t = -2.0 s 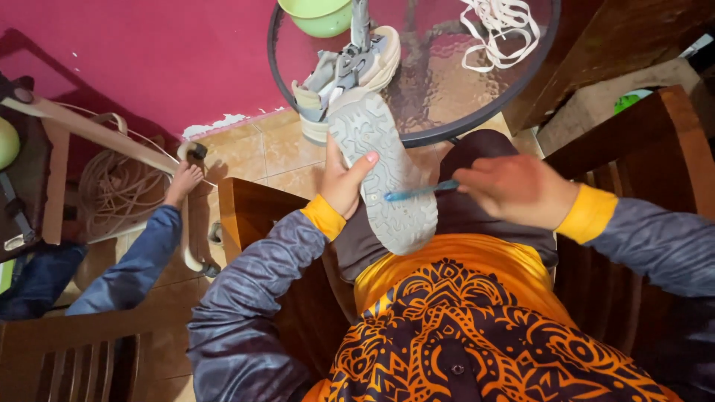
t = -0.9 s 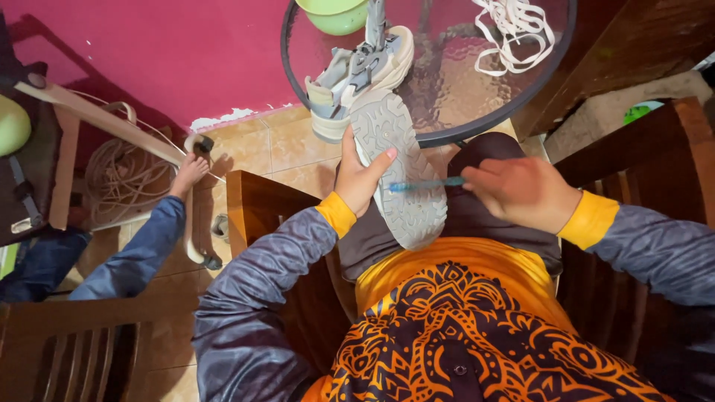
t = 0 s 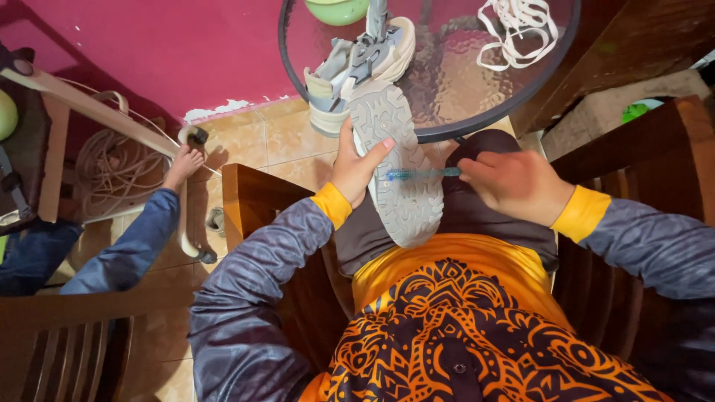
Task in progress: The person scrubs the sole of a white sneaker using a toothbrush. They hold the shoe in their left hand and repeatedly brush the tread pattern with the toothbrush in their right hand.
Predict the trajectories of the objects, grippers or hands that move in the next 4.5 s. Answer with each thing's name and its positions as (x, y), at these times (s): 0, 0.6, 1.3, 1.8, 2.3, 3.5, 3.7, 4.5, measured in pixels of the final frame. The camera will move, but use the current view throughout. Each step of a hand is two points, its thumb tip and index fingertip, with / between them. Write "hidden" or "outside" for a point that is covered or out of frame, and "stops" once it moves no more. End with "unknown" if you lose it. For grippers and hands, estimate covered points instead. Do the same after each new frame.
white sneaker with gray sole: (394, 164) (394, 151) (374, 112) (441, 90) (436, 78) (439, 85) stops
blue toothbrush: (426, 173) (427, 158) (429, 120) (477, 123) (459, 106) (414, 148) (425, 129) (421, 139)
left hand: (392, 139)/(357, 111) (386, 132)/(351, 108) (353, 117)/(323, 93) (436, 172)/(412, 121) (417, 130)/(411, 104) (409, 147)/(394, 110) (429, 162)/(403, 109) (419, 162)/(400, 105)
right hand: (472, 180)/(462, 167) (464, 166)/(453, 156) (415, 169)/(409, 156) (436, 169)/(440, 145) (479, 131)/(472, 116) (446, 168)/(428, 152) (452, 158)/(436, 140) (445, 163)/(433, 147)

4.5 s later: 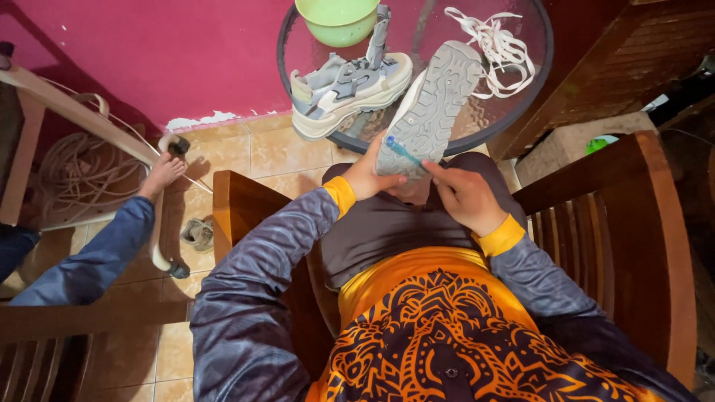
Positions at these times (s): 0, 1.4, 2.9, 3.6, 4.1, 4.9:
blue toothbrush: (412, 159) (432, 142) (436, 149) (424, 144) (479, 115) (436, 154)
right hand: (435, 182)/(423, 167) (451, 168)/(441, 148) (463, 168)/(450, 154) (449, 172)/(437, 154) (491, 149)/(485, 124) (457, 168)/(446, 152)

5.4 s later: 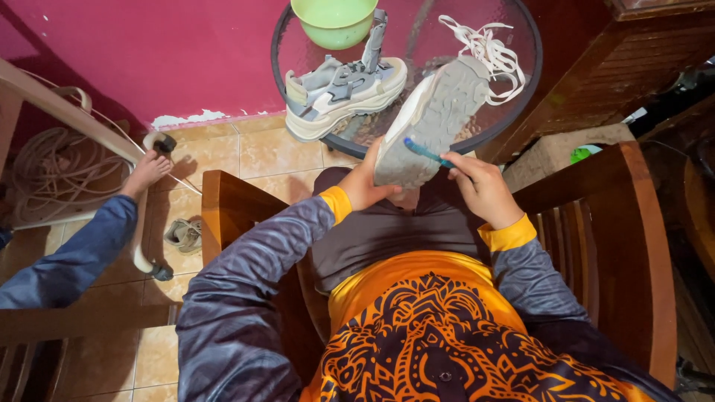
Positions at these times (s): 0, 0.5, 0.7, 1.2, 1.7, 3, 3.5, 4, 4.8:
blue toothbrush: (430, 155) (419, 188) (414, 185) (411, 184) (410, 181) (407, 177) (406, 175) (403, 173) (443, 155)
left hand: (409, 187)/(392, 129) (416, 175)/(391, 125) (416, 175)/(390, 126) (414, 172)/(387, 122) (412, 166)/(387, 118) (404, 172)/(388, 120) (400, 168)/(383, 119) (399, 167)/(384, 121) (389, 181)/(382, 130)
right hand: (452, 171)/(443, 157) (432, 191)/(430, 160) (432, 187)/(427, 154) (429, 188)/(426, 151) (429, 187)/(424, 152) (425, 184)/(418, 153) (422, 181)/(415, 148) (422, 178)/(408, 142) (477, 171)/(467, 162)

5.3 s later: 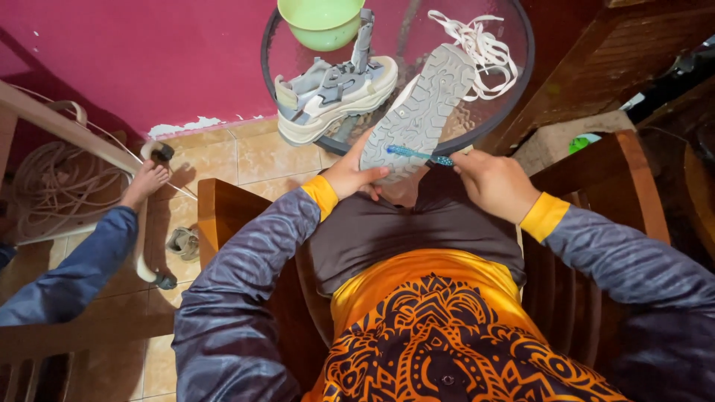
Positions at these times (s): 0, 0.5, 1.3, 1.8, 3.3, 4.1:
white sneaker with gray sole: (419, 113) (422, 117) (424, 113) (428, 120) (428, 126) (428, 126)
blue toothbrush: (422, 155) (423, 154) (409, 164) (408, 175) (415, 180) (421, 173)
left hand: (388, 173)/(378, 126) (394, 178)/(380, 125) (411, 183)/(383, 126) (408, 179)/(385, 118) (415, 182)/(398, 123) (415, 184)/(398, 123)
right hand: (459, 171)/(452, 162) (460, 169)/(454, 162) (450, 179)/(448, 174) (455, 182)/(447, 175) (457, 188)/(458, 183) (467, 173)/(465, 166)

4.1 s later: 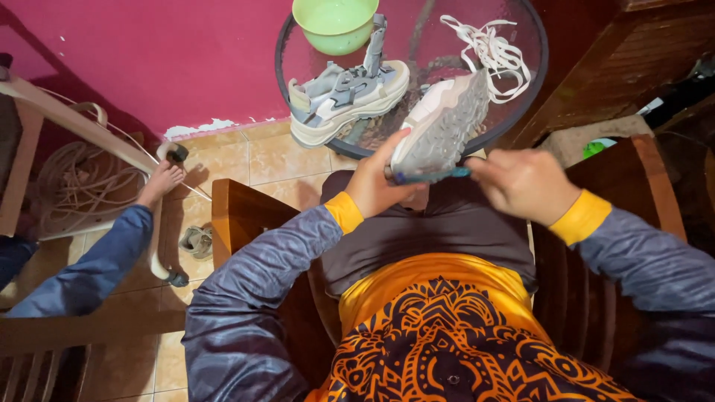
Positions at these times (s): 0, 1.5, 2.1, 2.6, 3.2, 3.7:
white sneaker with gray sole: (440, 127) (432, 112) (438, 115) (434, 113) (427, 105) (430, 108)
blue toothbrush: (432, 174) (439, 166) (421, 179) (439, 158) (437, 163) (431, 161)
left hand: (426, 186)/(409, 124) (391, 138)/(392, 111) (393, 146)/(394, 118) (384, 141)/(388, 115) (372, 129)/(379, 109) (376, 133)/(382, 112)
right hand: (478, 175)/(477, 168) (477, 166)/(469, 157) (460, 183)/(453, 175) (481, 165)/(468, 152) (475, 169)/(466, 159) (469, 171)/(458, 160)

